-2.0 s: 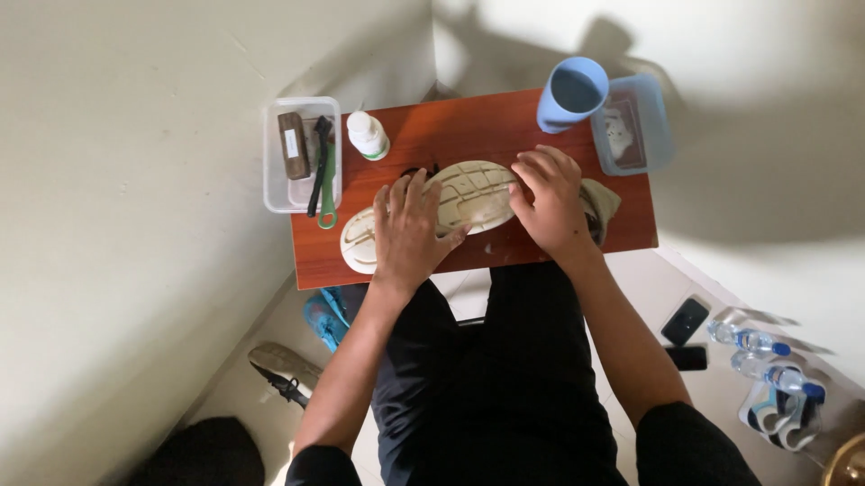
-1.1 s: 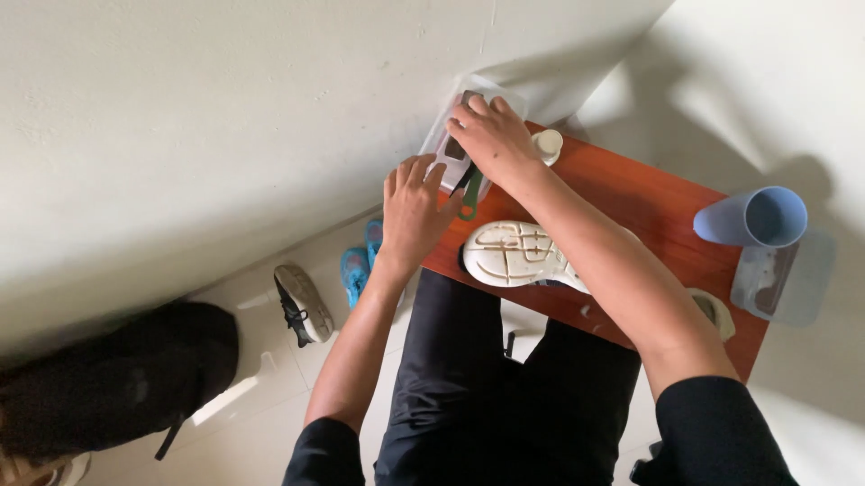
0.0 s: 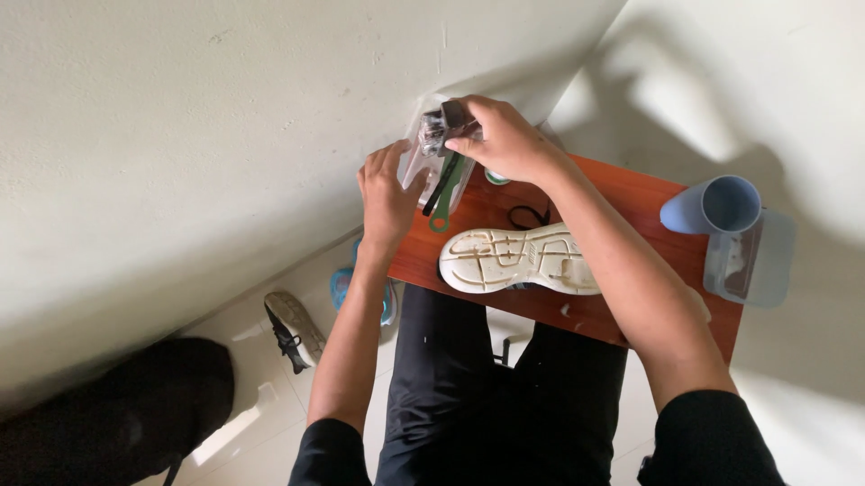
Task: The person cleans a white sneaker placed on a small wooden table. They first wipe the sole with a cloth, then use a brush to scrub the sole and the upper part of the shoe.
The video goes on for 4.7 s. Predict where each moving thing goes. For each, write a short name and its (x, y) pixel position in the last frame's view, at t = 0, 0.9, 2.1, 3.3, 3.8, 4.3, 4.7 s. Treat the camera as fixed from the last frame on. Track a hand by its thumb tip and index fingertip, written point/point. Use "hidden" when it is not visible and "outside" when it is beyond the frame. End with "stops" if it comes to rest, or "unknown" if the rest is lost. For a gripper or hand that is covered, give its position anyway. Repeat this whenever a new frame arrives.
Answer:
white-soled sneaker with black laces: (530, 261) (530, 261) (530, 261) (515, 274) stops
brown wooden shoe brush: (447, 124) (468, 123) (751, 249) (619, 279) (605, 288) (613, 271) (613, 262)
left hand: (425, 173)/(408, 146) (445, 169)/(434, 138) (709, 309)/(720, 285) (561, 309)/(577, 254) (553, 304)/(583, 256) (558, 296)/(587, 254) (560, 297)/(588, 254)
right hand: (450, 140)/(445, 120) (460, 135)/(463, 105) (732, 261)/(762, 243) (608, 287)/(629, 267) (597, 300)/(619, 276) (610, 281)/(630, 257) (608, 271)/(633, 246)

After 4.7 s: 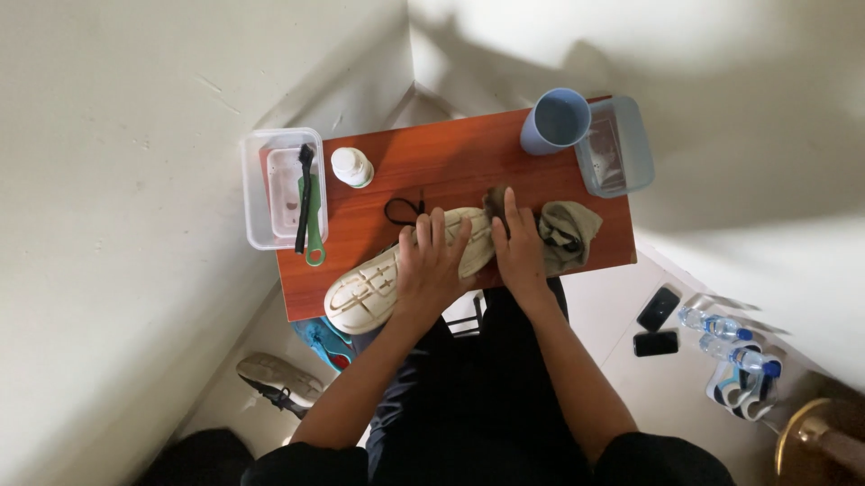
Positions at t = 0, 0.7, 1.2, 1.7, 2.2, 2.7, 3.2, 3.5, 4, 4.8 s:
brown wooden shoe brush: (497, 212) (488, 197) (500, 216) (505, 230) (508, 244) (499, 217) (479, 188) (507, 234) (485, 193) (500, 221)
left hand: (465, 266)/(465, 220) (481, 276)/(459, 215) stops
right hand: (499, 220)/(511, 187) (489, 202)/(498, 170) (500, 220)/(512, 191) (504, 235)/(517, 204) (510, 253)/(520, 221) (500, 224)/(509, 191) (483, 193)/(485, 162) (509, 242)/(519, 210) (486, 202)/(492, 168) (499, 230)/(508, 195)

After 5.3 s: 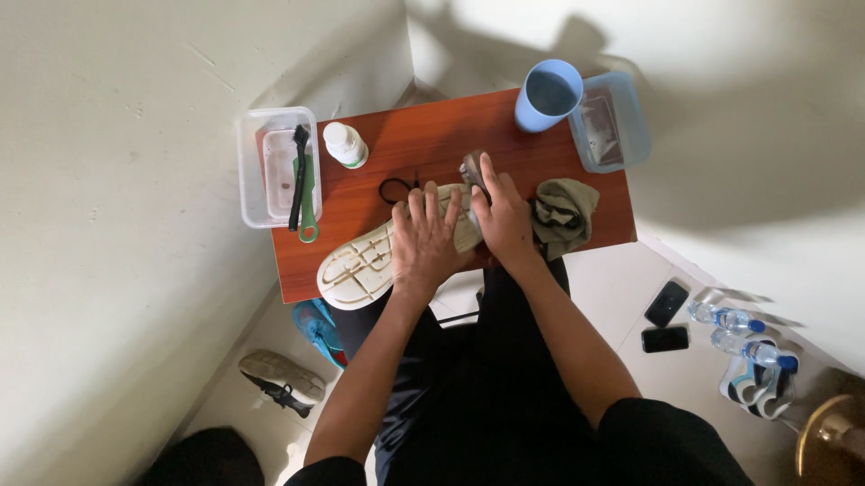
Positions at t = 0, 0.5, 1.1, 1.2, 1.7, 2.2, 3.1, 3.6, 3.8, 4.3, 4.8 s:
brown wooden shoe brush: (476, 180) (498, 217) (496, 215) (494, 221) (483, 177) (496, 202) (494, 193) (486, 227) (494, 196) (490, 206) (481, 226)
right hand: (478, 189)/(485, 155) (500, 227)/(512, 193) (496, 224)/(510, 192) (493, 230)/(509, 197) (485, 185)/(493, 152) (495, 210)/(507, 178) (491, 201)/(509, 171) (483, 238)/(505, 207) (492, 202)/(514, 176) (487, 209)/(507, 180) (477, 237)/(494, 201)

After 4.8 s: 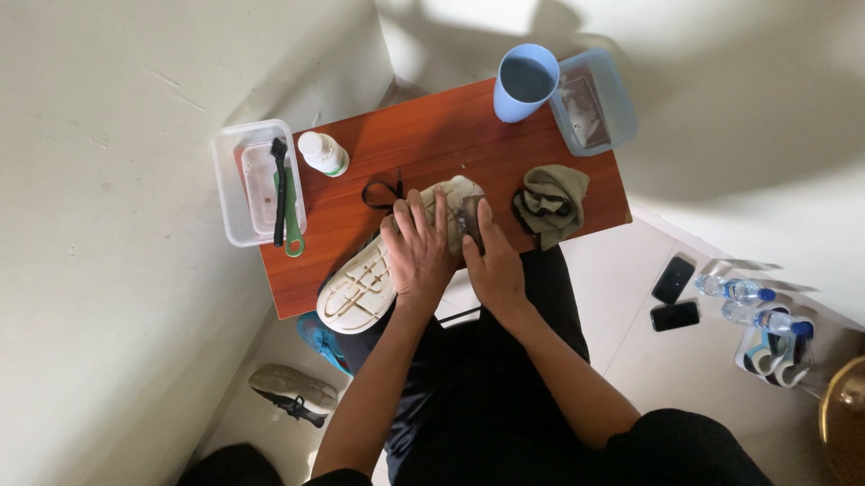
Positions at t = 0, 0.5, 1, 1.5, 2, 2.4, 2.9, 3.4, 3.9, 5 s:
brown wooden shoe brush: (472, 223) (478, 175) (480, 178) (489, 208) (477, 203) (461, 173) (487, 215) (479, 176) (482, 208) (485, 193)
left hand: (461, 231)/(436, 187) (464, 253)/(435, 186) (465, 248)/(432, 182) (469, 248)/(431, 181) (472, 241)/(431, 181) (466, 243)/(432, 180) (469, 247)/(429, 179) (469, 246)/(441, 191) (465, 251)/(441, 190) (455, 208)/(439, 194)
right hand: (469, 234)/(483, 195) (475, 182)/(485, 150) (479, 184)/(491, 154) (485, 216)/(498, 184) (478, 217)/(481, 179) (462, 188)/(459, 153) (488, 227)/(490, 191) (477, 186)/(483, 151) (482, 219)/(488, 182) (483, 205)/(493, 169)

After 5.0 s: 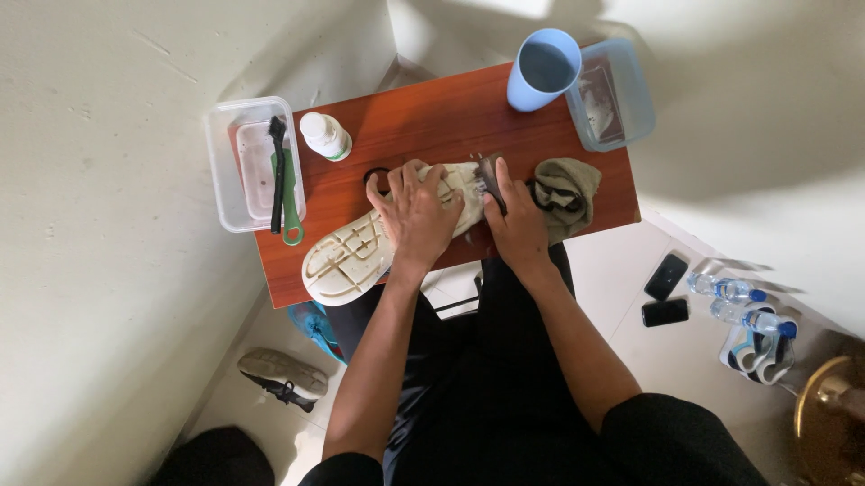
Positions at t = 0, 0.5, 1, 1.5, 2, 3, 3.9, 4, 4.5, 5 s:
white-soled sneaker with black laces: (392, 231) (393, 232) (397, 240) (401, 246) (400, 244) (400, 242) stops
brown wooden shoe brush: (491, 184) (490, 184) (491, 189) (483, 171) (460, 164) (460, 164) (458, 164) (464, 167) stops
left hand: (459, 198)/(442, 182) (455, 198)/(428, 178) (460, 205)/(433, 188) (466, 196)/(441, 209) (466, 198)/(436, 202) (461, 197)/(434, 197) (455, 200)/(436, 188) (456, 202)/(439, 188) (454, 202)/(442, 190) (445, 199)/(434, 189)
right hand: (488, 196)/(500, 158) (490, 196)/(501, 158) (489, 200)/(502, 160) (472, 183)/(486, 154) (458, 173)/(462, 157) (459, 173)/(464, 158) (452, 170)/(463, 157) (457, 175)/(469, 157) (462, 179)/(477, 157) (463, 178)/(478, 157)

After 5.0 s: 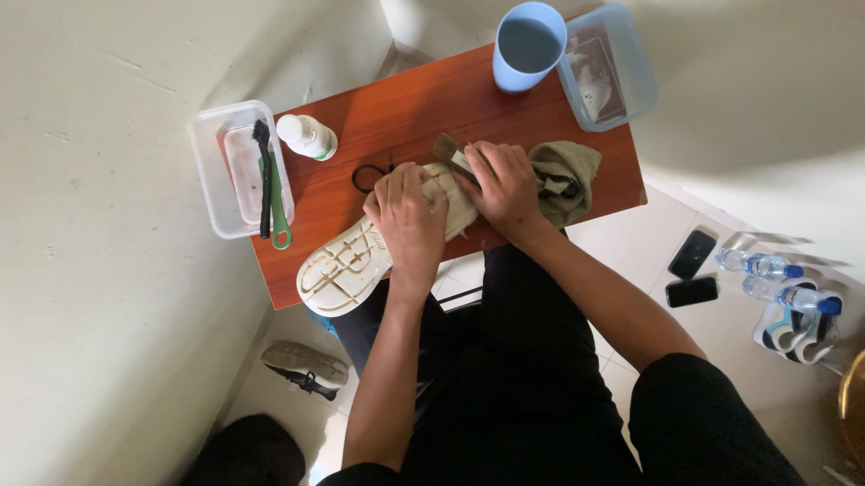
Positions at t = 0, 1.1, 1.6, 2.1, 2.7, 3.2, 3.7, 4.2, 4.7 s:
white-soled sneaker with black laces: (387, 238) (386, 236) (387, 236) (387, 240) (391, 247) (383, 244) (409, 198) (380, 295) (377, 357)
brown wooden shoe brush: (458, 161) (460, 159) (479, 154) (486, 168) (486, 178) (493, 227) (522, 172) (449, 233) (438, 331)
left hand: (437, 193)/(425, 184) (426, 159)/(428, 162) (466, 216)/(419, 163) (466, 253)/(429, 175) (462, 250)/(434, 179) (455, 228)/(398, 175) (461, 219)/(380, 196) (436, 314)/(373, 305) (442, 390)/(405, 278)
right hand: (452, 172)/(467, 148) (453, 172)/(468, 146) (482, 164)/(492, 133) (488, 174)/(501, 146) (485, 187)/(498, 151) (491, 240)/(503, 195) (520, 201)/(567, 129) (457, 258)/(449, 204) (402, 397)/(410, 333)

